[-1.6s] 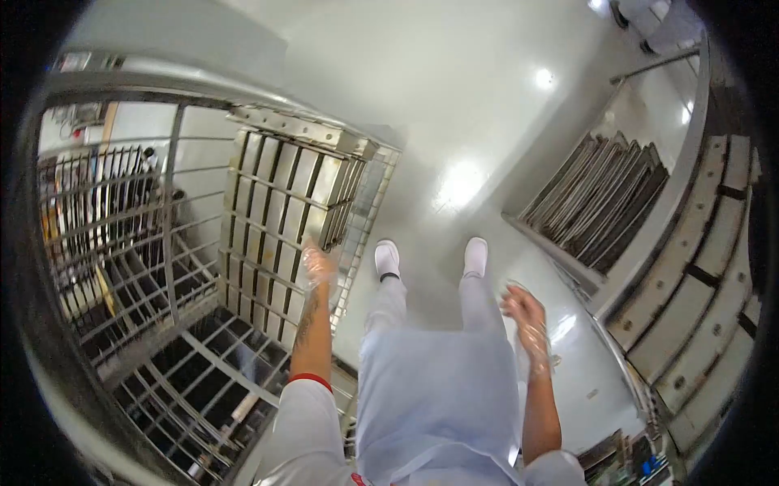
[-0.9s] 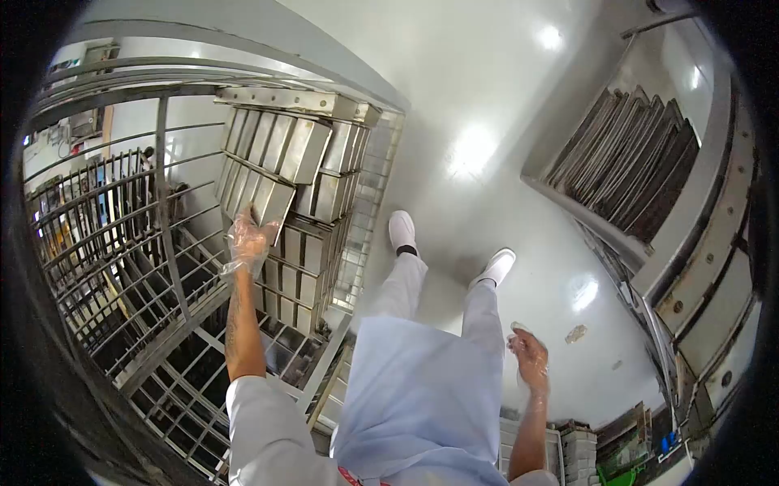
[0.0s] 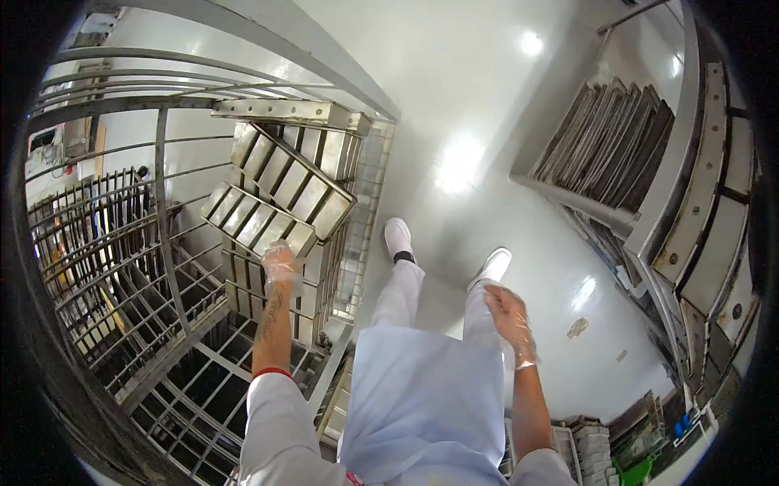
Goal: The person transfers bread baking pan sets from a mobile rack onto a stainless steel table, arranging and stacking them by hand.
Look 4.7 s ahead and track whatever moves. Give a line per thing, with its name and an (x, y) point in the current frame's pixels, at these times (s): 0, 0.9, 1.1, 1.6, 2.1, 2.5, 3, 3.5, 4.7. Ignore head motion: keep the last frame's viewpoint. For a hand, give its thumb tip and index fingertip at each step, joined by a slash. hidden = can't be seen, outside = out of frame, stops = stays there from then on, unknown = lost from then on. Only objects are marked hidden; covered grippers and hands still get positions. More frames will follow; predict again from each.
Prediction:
metal loaf pan set: (257, 222) (239, 236) (256, 269) (496, 307) (551, 354) (495, 430) (526, 477) outside hidden
metal loaf pan set: (292, 180) (292, 180) (292, 180) (292, 180) (292, 180) (291, 193) (471, 335) (557, 384) (540, 448)
left hand: (302, 261)/(285, 252) (258, 262)/(229, 248) (278, 293)/(239, 269) (465, 342)/(438, 293) (350, 199)/(327, 196) (316, 209)/(292, 188) (447, 416)/(440, 357) (599, 388)/(582, 362) (552, 457)/(528, 449)
right hand: (491, 299)/(490, 289) (476, 303)/(474, 292) (459, 324)/(461, 299) (487, 370)/(485, 316) (527, 396)/(560, 387) (484, 441)/(499, 441) (522, 476)/(527, 475) outside unknown

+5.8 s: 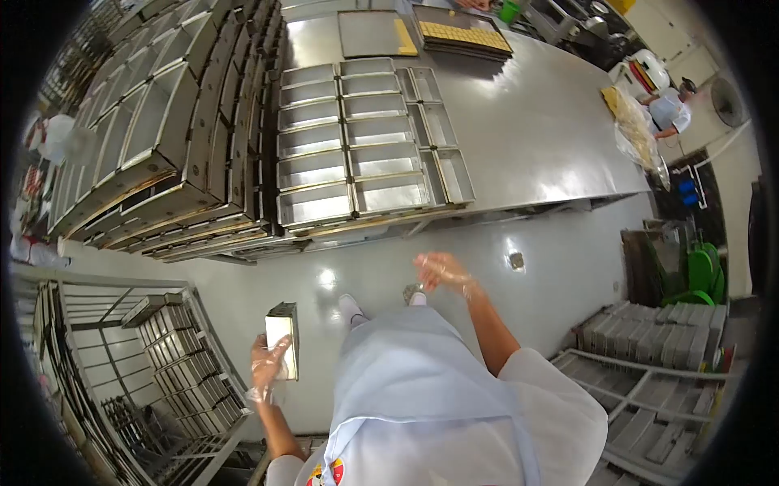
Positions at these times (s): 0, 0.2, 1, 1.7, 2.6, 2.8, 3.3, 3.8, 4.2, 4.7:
metal loaf pan set: (281, 340) (300, 348) (493, 139) (455, 120) (435, 134) stops
metal loaf pan set: (169, 375) (169, 375) (169, 375) (169, 375) (169, 375) (169, 375) (169, 375) (169, 375) (175, 374) (149, 368)
left hand: (288, 340)/(276, 338) (283, 372)/(253, 341) (399, 117)/(397, 116) (327, 312)/(328, 310) (272, 386)/(274, 384) (256, 406)/(264, 404) (195, 388)/(203, 389) (198, 372)/(199, 380) (193, 367)/(187, 373) (147, 360)/(141, 364)
right hand: (420, 257)/(416, 267) (412, 284)/(403, 276) (534, 233)/(523, 223) (493, 171)/(483, 176) (386, 284)/(389, 288) (403, 313)/(406, 309) (249, 287)/(254, 287) (216, 309)/(223, 310) (249, 350)/(253, 349) (229, 321)/(234, 318)

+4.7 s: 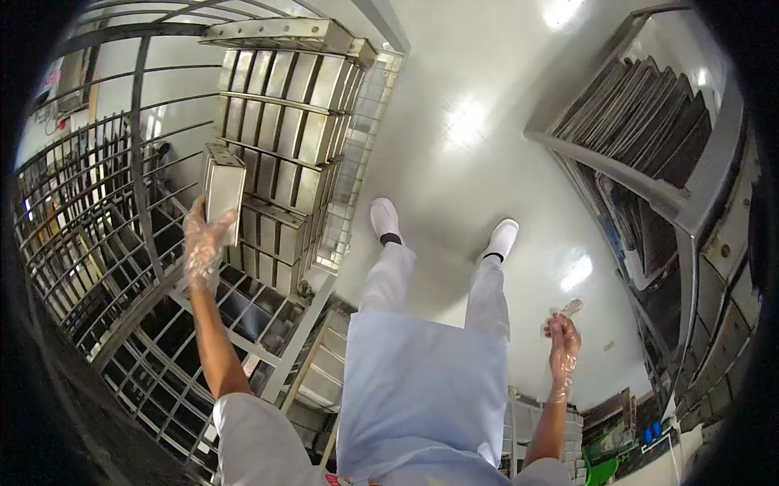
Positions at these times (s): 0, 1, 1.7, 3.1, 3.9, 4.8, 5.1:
metal loaf pan set: (223, 191) (519, 267) (521, 352) outside (688, 421) (691, 383) (692, 381)
metal loaf pan set: (268, 228) (268, 228) (243, 217) (431, 370) (509, 409) hidden hidden
left hand: (243, 215)/(212, 199) (325, 237)/(301, 220) (281, 246)/(257, 240) (444, 387)/(428, 347) (493, 437)/(484, 410) unknown
right hand: (553, 323)/(554, 314) (531, 317)/(554, 271) (517, 390)/(549, 372) outside (661, 474)/(667, 463) (685, 440)/(688, 425) (685, 439)/(688, 427)

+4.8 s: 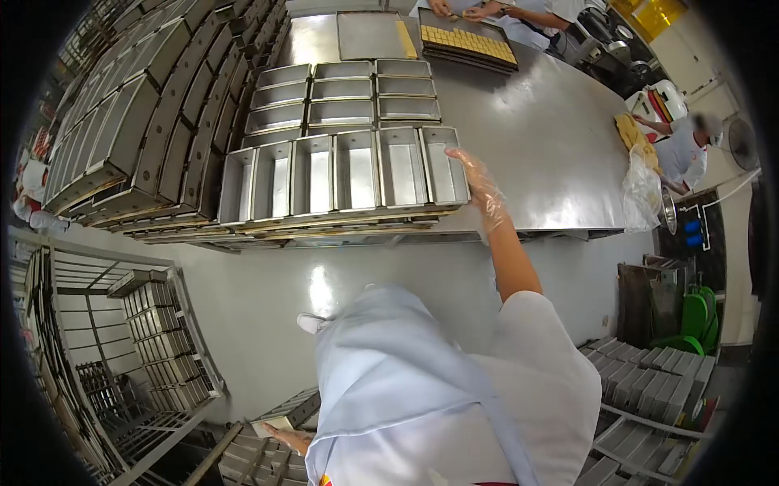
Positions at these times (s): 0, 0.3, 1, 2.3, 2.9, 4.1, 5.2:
metal loaf pan set: hidden hidden (188, 334) (338, 97) (345, 110) stops
right hand: (453, 150)/(443, 153) (447, 154)/(453, 151) (306, 278)/(292, 237) (431, 83)/(443, 103) (441, 115)/(441, 121) (449, 169)/(446, 164) (458, 178)/(455, 172)

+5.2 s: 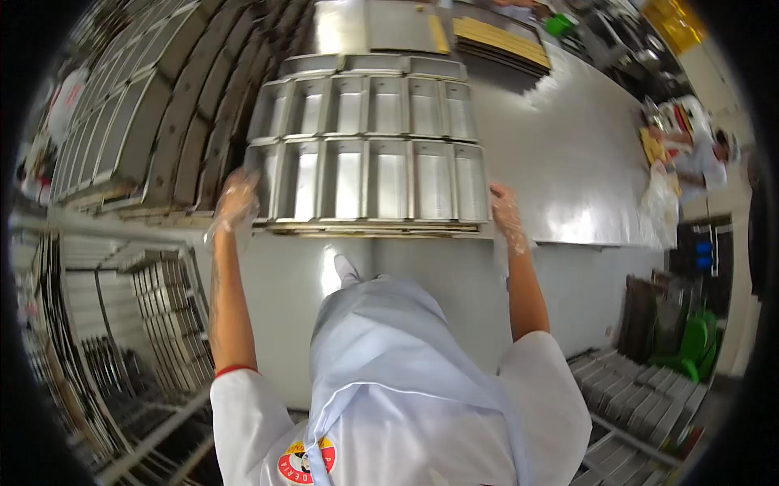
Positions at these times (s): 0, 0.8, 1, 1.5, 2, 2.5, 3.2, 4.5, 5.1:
metal loaf pan set: (365, 182) (347, 195) stops
metal loaf pan set: hidden hidden hidden hidden (163, 366) (164, 360) (136, 332) (258, 352) (272, 362)
left hand: (257, 175)/(246, 170) (184, 389)/(188, 385) (174, 401)/(176, 397) (179, 392)/(181, 389) (195, 377)/(186, 376) (188, 370)/(182, 372) (155, 350)/(149, 342) (182, 370)/(175, 370) (170, 374)/(170, 373)
right hand: (486, 189)/(483, 181) (237, 316)/(239, 310) (213, 316)/(218, 311) (162, 312)/(167, 310) (215, 315)/(222, 304) (260, 349)/(270, 339) (178, 335)/(170, 321) (286, 369)/(298, 357) (310, 383)/(321, 373)

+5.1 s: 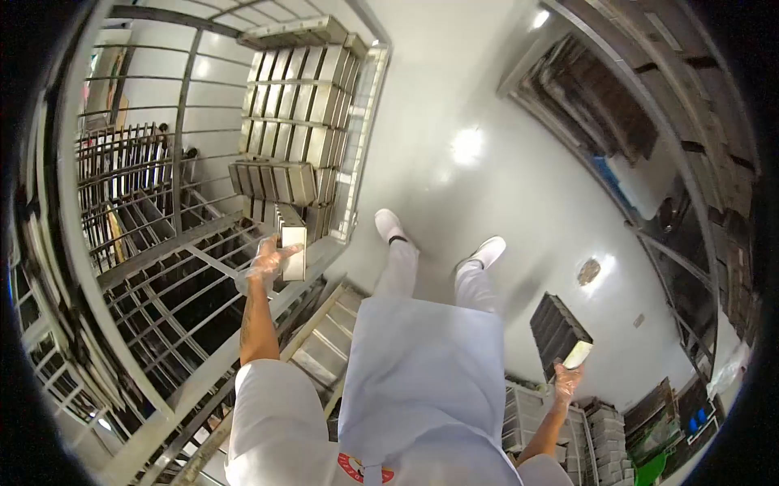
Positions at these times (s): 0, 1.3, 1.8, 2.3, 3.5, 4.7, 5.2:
metal loaf pan set: (561, 334) (645, 462) hidden hidden hidden hidden hidden
metal loaf pan set: (290, 245) (571, 265) (634, 249) (634, 331) (624, 391) (608, 390) (638, 380)
left hand: (295, 249)/(286, 240) (596, 249)/(573, 231) (648, 240)/(626, 223) (644, 338)/(620, 322) (628, 416)/(599, 405) (619, 398)/(592, 381) (648, 387)/(622, 376)
right hand: (557, 364)/(572, 357) (629, 458)/(626, 461) unknown

